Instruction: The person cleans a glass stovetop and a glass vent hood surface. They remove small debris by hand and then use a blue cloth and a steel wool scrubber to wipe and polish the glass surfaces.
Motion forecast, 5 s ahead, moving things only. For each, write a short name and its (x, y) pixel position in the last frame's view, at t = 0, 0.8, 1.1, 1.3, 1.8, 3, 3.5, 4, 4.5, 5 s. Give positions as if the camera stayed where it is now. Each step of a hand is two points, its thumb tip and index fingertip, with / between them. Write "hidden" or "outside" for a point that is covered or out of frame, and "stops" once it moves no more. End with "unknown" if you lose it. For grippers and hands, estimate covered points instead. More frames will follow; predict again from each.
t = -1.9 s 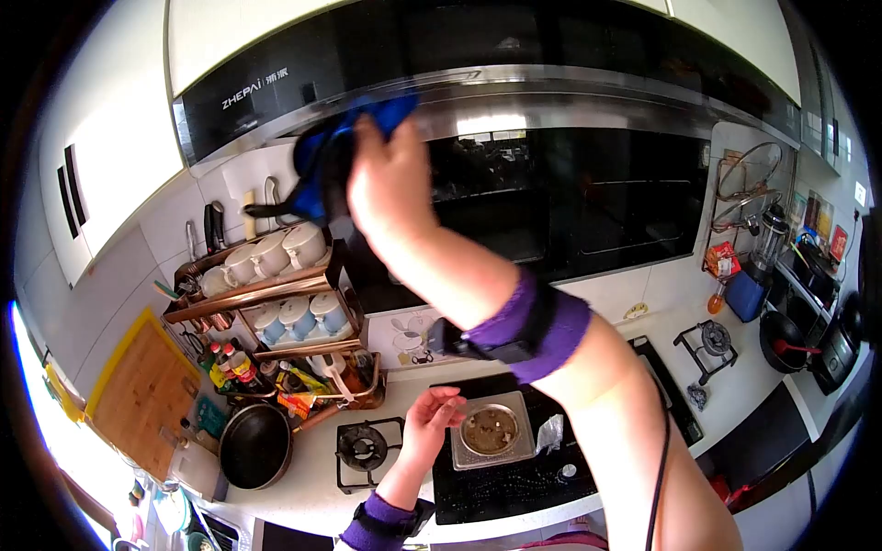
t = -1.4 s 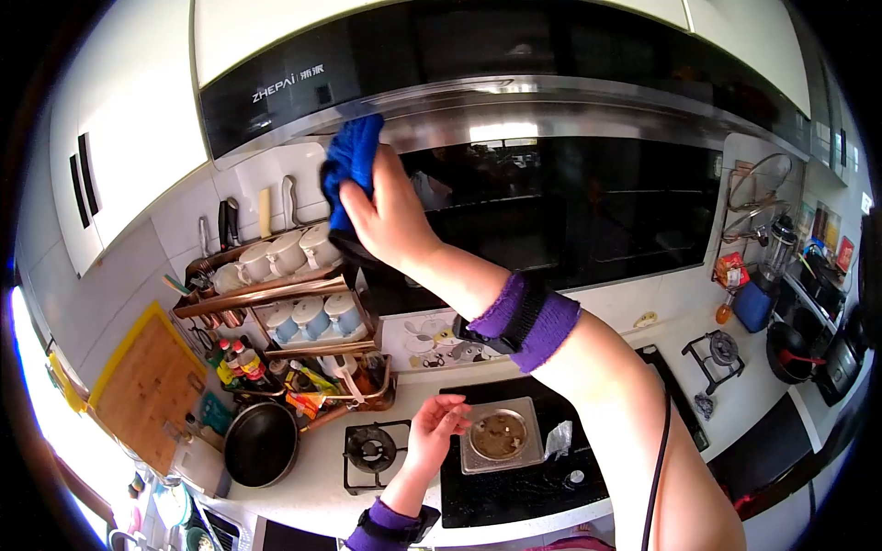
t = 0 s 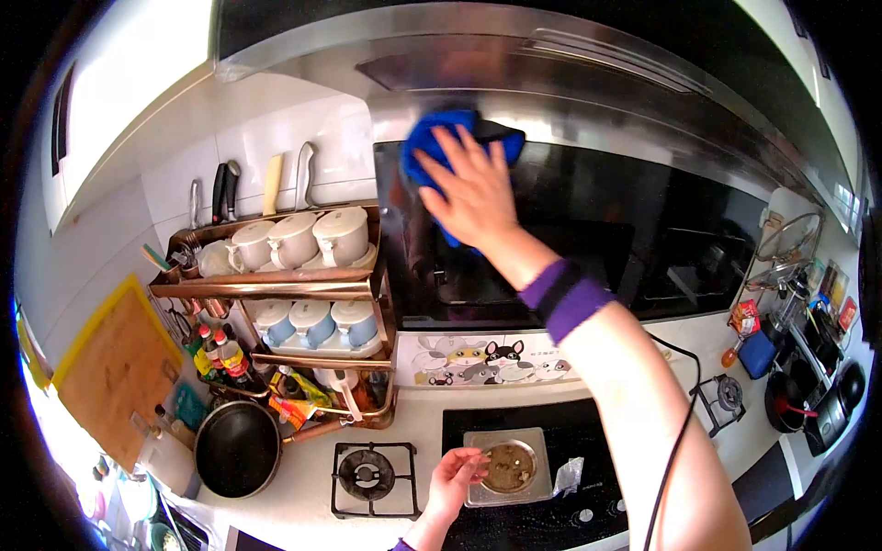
blue cleaning cloth: (448, 152) (423, 262) (553, 224) (601, 217) (543, 230) (589, 465) (638, 453) (551, 457) (519, 479) (504, 474)
steel wool scrubber: (711, 449) (711, 449) hidden hidden hidden (700, 446) (693, 427) (644, 238) (477, 190) (436, 193)
left hand: (473, 459)/(478, 453) (481, 504)/(483, 499) (499, 499)/(502, 494) (484, 498)/(488, 495) (536, 491)/(540, 488) (578, 451)/(577, 447) (629, 439)/(629, 440) (528, 449)/(537, 437) (496, 472)/(507, 460) (483, 468)/(496, 454)
right hand: (423, 190)/(422, 153) (426, 288)/(415, 255) (563, 241)/(551, 216) (593, 241)/(588, 218) (556, 243)/(542, 225) (697, 450)/(703, 437) (694, 434)/(699, 422) (644, 262)/(643, 236) (486, 210)/(473, 190) (447, 217)/(442, 199)

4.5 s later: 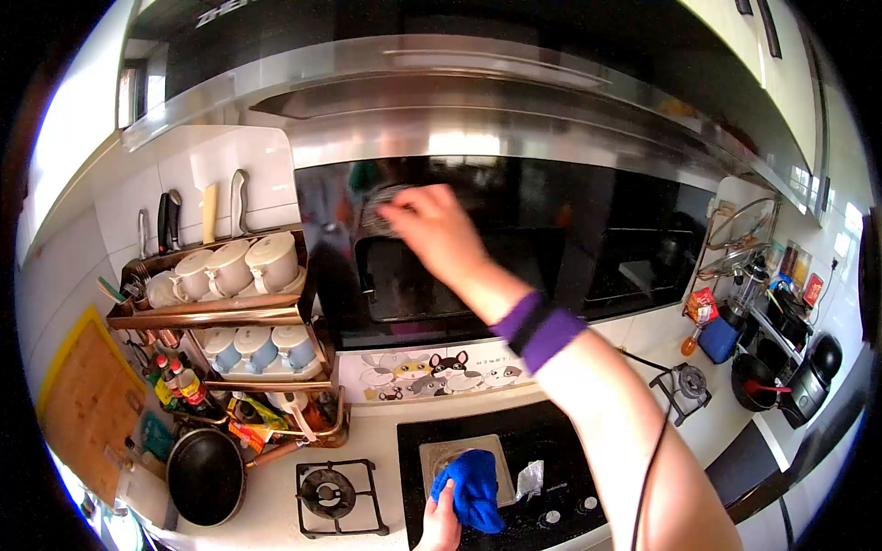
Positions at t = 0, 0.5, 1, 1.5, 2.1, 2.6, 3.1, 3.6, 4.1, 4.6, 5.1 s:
blue cleaning cloth: (471, 489) (456, 485) (459, 480) (463, 474) (461, 471) (469, 476) (462, 488) (455, 489) (473, 488) (434, 500) (387, 524)
steel wool scrubber: (384, 212) (343, 219) (340, 230) (344, 229) (347, 237) (348, 225) (425, 211) (552, 194) (560, 184) (502, 449) (413, 498)
right hand: (403, 228)/(388, 210) (365, 238)/(358, 221) (360, 243)/(356, 233) (364, 242)/(364, 229) (360, 247)/(357, 237) (359, 239)/(358, 222) (429, 219)/(433, 212) (555, 189)/(555, 187) (560, 182)/(565, 175) (497, 449)/(500, 446) (416, 488)/(416, 487)

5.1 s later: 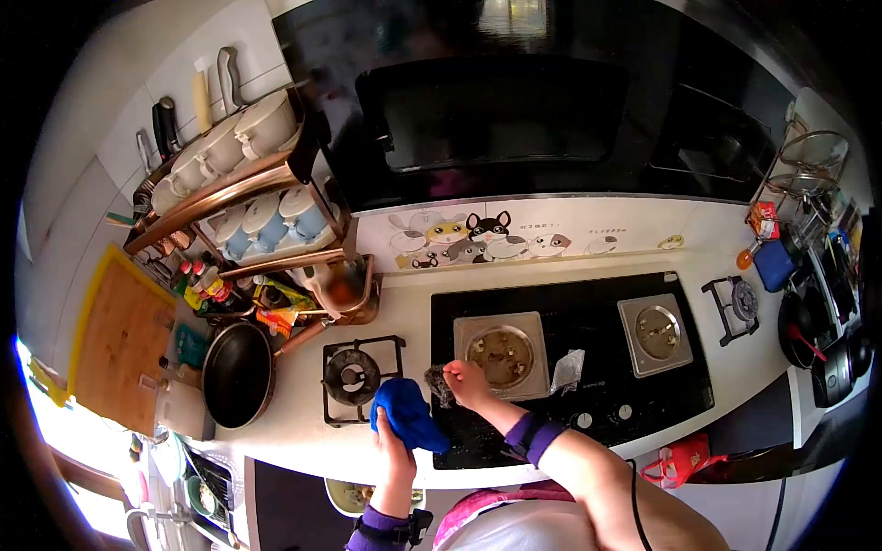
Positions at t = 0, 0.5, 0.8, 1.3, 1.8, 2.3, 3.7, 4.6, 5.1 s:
blue cleaning cloth: (407, 415) (538, 266) (630, 39) (354, 37) (550, 16) (303, 51) (729, 103) (746, 171) (704, 145)
left hand: (375, 409)/(387, 398) (473, 353)/(486, 315) (469, 381)/(476, 360) (457, 338)/(453, 313) (439, 368)/(441, 346) (458, 383)/(463, 364) (641, 230)/(639, 178) (639, 292)/(635, 243) (661, 289)/(664, 240)
right hand: (444, 372)/(445, 369) (559, 245)/(560, 221) (631, 37)/(653, 8) (358, 92)/(336, 25) (511, 32)/outside (312, 108)/(272, 58) (701, 120)/(735, 87) (735, 161)/(765, 154) (692, 166)/(709, 118)

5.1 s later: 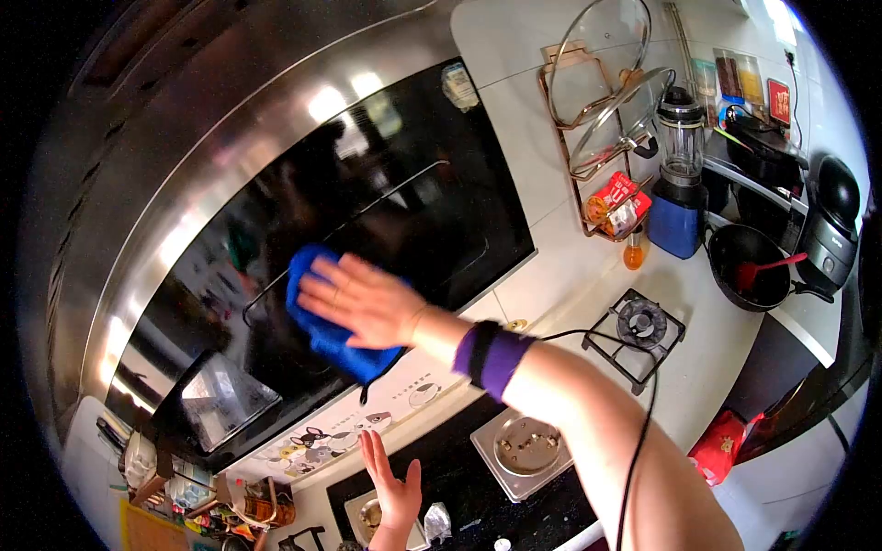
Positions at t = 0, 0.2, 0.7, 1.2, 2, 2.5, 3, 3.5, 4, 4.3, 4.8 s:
blue cleaning cloth: (335, 317) (463, 224) (402, 149) (494, 231) (406, 98) (470, 217) (430, 87) (366, 157) (493, 243) (410, 329) (447, 288)
left hand: (415, 465)/(373, 432) (438, 463)/(398, 428) (457, 460)/(416, 424) (470, 472)/(430, 441) (487, 469)/(454, 440) (491, 483)/(461, 457) (493, 481)/(466, 454) (465, 435)/(426, 405) (464, 484)/(427, 457) (483, 482)/(447, 456) (459, 511)/(428, 489)
right hand: (347, 344)/(304, 294) (449, 241)/(462, 172) (380, 157)/(404, 82) (466, 236)/(512, 188) (386, 107)/(423, 41) (441, 230)/(483, 176) (398, 95)/(438, 42) (341, 195)/(341, 115) (472, 234)/(521, 199) (393, 356)/(396, 307) (429, 311)/(449, 256)

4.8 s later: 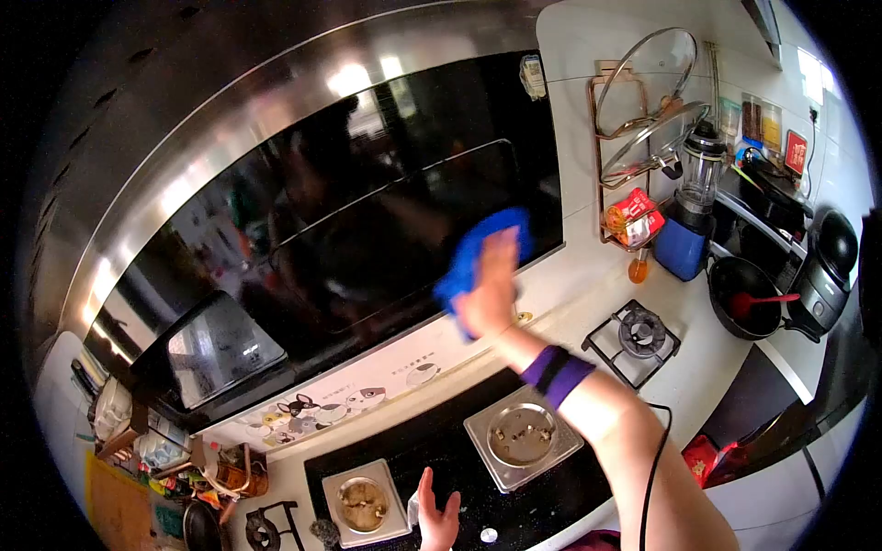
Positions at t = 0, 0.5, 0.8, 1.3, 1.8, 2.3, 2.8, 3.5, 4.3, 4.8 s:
blue cleaning cloth: (480, 264) (502, 268) (420, 297) (216, 403) (257, 389) (196, 421) (172, 420) (270, 406) (354, 452) (386, 526)
left hand: (458, 494)/(428, 469) (475, 491)/(449, 464) (456, 503)/(427, 480) (389, 528)/(362, 508) (364, 545)/(341, 522) outside/(303, 536) outside/(302, 534) (342, 550)/(328, 530) (349, 520)/(338, 496) (382, 512)/(384, 497)
right hand: (457, 285)/(488, 233) (495, 282)/(491, 247) (412, 339)/(396, 291) (224, 417)/(197, 406) (269, 400)/(240, 390) (203, 432)/(185, 422) (180, 427)/(154, 409) (283, 413)/(257, 414) (364, 470)/(364, 456) (383, 526)/(390, 499)

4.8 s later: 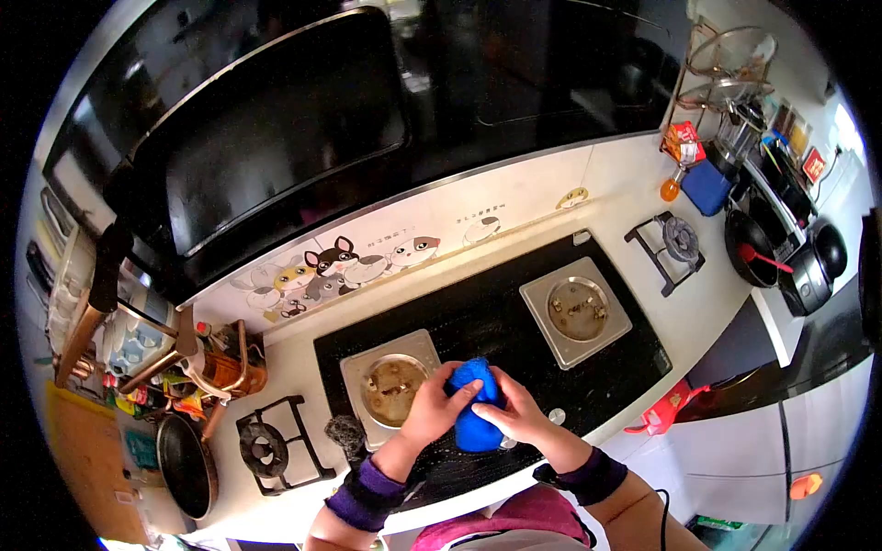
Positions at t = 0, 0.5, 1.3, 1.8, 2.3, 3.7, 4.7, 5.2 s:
blue cleaning cloth: (475, 406) (360, 237) (391, 211) (496, 228) (544, 161) (587, 158) (583, 152) (586, 193)
left hand: (478, 385)/(470, 367) (349, 240)/(332, 229) (405, 217)/(404, 193) (491, 240)/(501, 232) (555, 177)/(553, 167) (594, 172)/(595, 156) (592, 160)/(586, 143) (590, 201)/(591, 195)
right hand: (471, 407)/(476, 370) (520, 401)/(516, 380) (581, 351)/(576, 337) (588, 344)/(583, 330) (600, 293)/(600, 275) (637, 318)/(636, 302) (659, 318)/(658, 312) (653, 321)/(651, 314)

